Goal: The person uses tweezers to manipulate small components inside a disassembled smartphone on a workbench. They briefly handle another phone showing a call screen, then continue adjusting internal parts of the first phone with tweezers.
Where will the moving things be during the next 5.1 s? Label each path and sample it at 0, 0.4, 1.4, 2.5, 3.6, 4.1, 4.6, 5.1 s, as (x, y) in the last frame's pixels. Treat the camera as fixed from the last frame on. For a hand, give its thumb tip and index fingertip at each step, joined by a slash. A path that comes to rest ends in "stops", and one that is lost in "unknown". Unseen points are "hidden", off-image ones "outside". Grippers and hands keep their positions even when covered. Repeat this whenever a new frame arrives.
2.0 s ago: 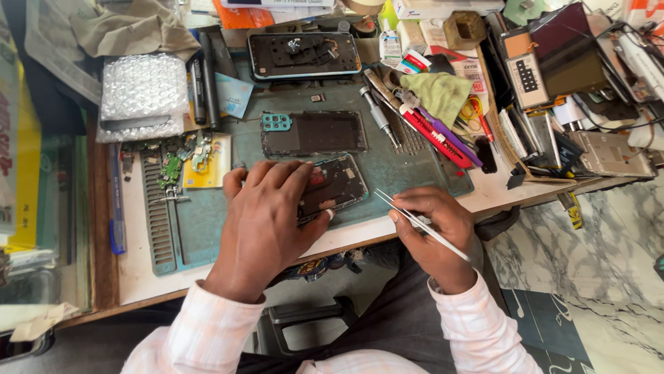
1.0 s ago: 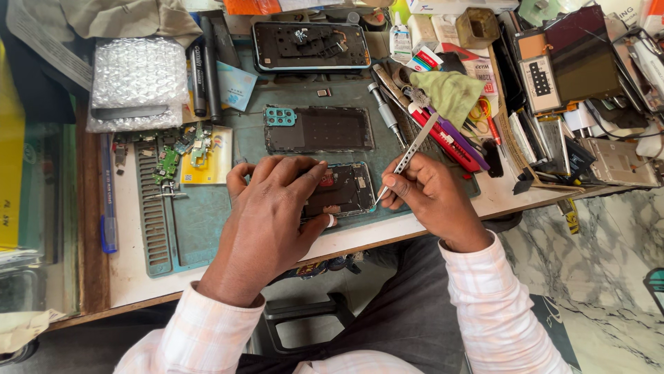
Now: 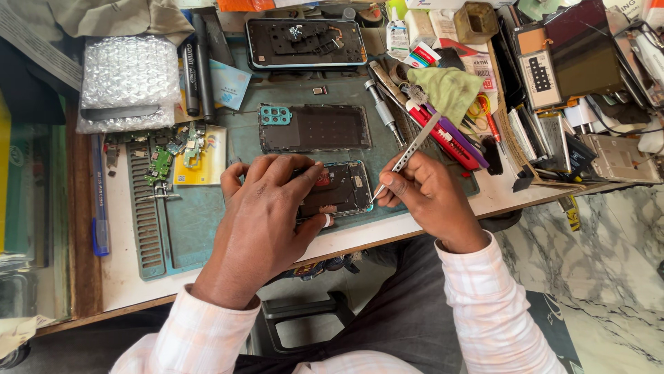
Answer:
metal tweezers: (405, 158) (425, 188) (402, 230) (401, 222) (397, 217) (398, 219) (388, 221) (403, 212)
left hand: (321, 220)/(318, 170) (323, 221)/(320, 170) (324, 226)/(319, 168) (319, 225)/(318, 168) (324, 224)/(316, 161) (356, 216)/(330, 154) stops
right hand: (385, 178)/(385, 178) (389, 192)/(396, 190) (375, 202)/(387, 204) (372, 196)/(383, 196) (374, 201)/(380, 186) (379, 200)/(381, 191) (374, 201)/(376, 193) (382, 196)/(382, 181)

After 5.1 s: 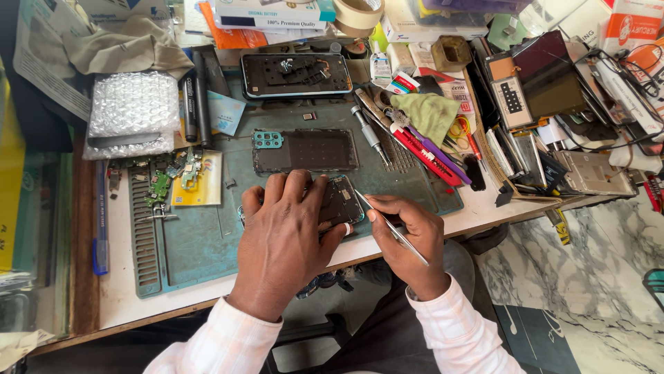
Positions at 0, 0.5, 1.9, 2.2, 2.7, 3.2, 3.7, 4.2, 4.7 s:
metal tweezers: (392, 229) (390, 232) (399, 226) (386, 233) (393, 226) (399, 220) (403, 218) (409, 208) (412, 202)
right hand: (372, 214)/(372, 199) (368, 215)/(370, 203) (378, 217)/(379, 205) (371, 219)/(373, 210) (375, 212)/(378, 201) (382, 206)/(386, 196) (387, 204)/(390, 194) (426, 241)/(395, 197) (409, 219)/(396, 186)

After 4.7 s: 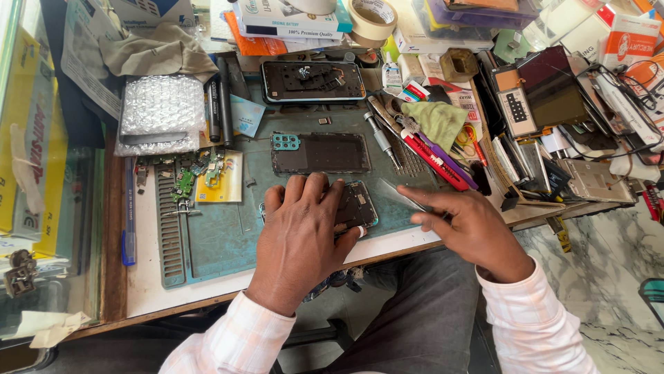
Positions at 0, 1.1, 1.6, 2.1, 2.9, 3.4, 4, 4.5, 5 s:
metal tweezers: (420, 206) (406, 187) (408, 193) (409, 191) (406, 192) (408, 190) stops
right hand: (416, 222)/(404, 190) (402, 191)/(392, 185) (399, 192)/(395, 184) (396, 198)/(398, 189) (392, 198)/(393, 185) (392, 203)/(394, 189) (389, 201)/(389, 189) stops

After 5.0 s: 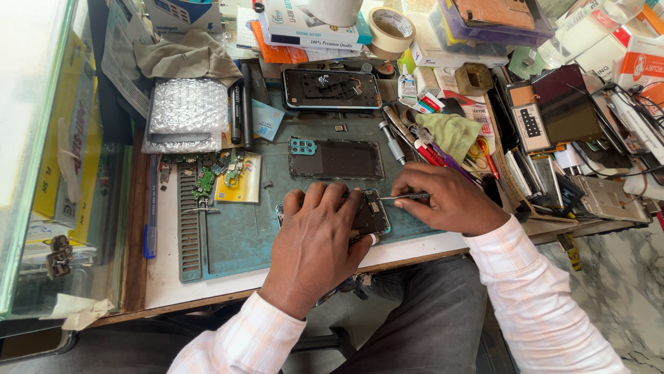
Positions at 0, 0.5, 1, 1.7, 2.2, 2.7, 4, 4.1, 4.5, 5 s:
right hand: (398, 207)/(400, 195) (394, 206)/(400, 195) (394, 206)/(397, 193) (394, 207)/(399, 196) (393, 197)/(392, 189) stops

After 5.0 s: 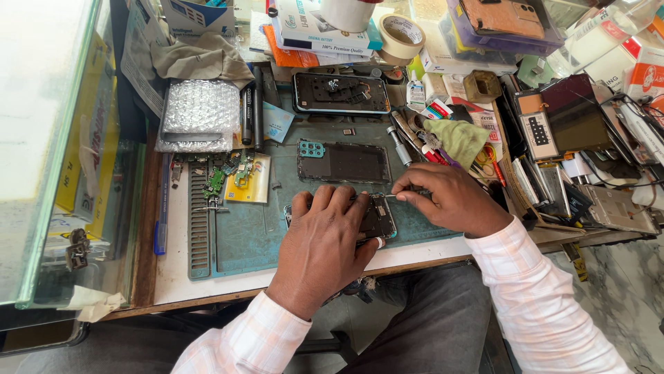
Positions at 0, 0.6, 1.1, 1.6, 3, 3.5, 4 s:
left hand: (375, 246)/(361, 195) (375, 246)/(361, 196) (375, 247)/(361, 195) (375, 246)/(361, 194) (378, 245)/(357, 182) (381, 253)/(362, 188) (381, 253)/(360, 181)

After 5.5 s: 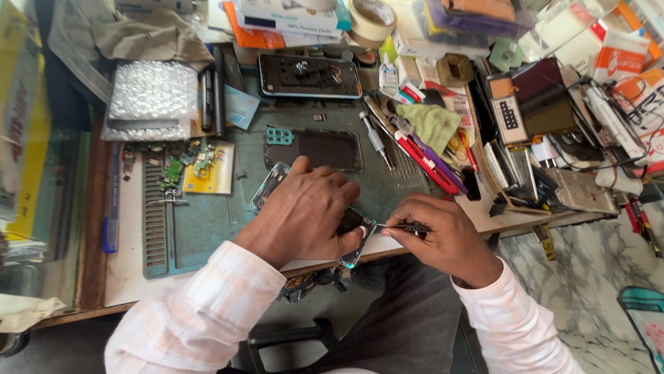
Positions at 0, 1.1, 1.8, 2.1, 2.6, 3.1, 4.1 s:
metal tweezers: (412, 228) (400, 259) (391, 272) (392, 275) (387, 275) stops
opened smartphone with teal frame and red battery sticker: (313, 214) (306, 233) stops
left hand: (356, 235)/(339, 206) (349, 300)/(343, 232) (338, 305)/(301, 201) (334, 304)/(302, 200) (326, 297)/(303, 200) stops
right hand: (386, 234)/(394, 224) (379, 263)/(383, 250) (367, 279)/(370, 265) (366, 276)/(366, 264) (360, 279)/(366, 264) (362, 275)/(362, 263) (358, 281)/(364, 263)

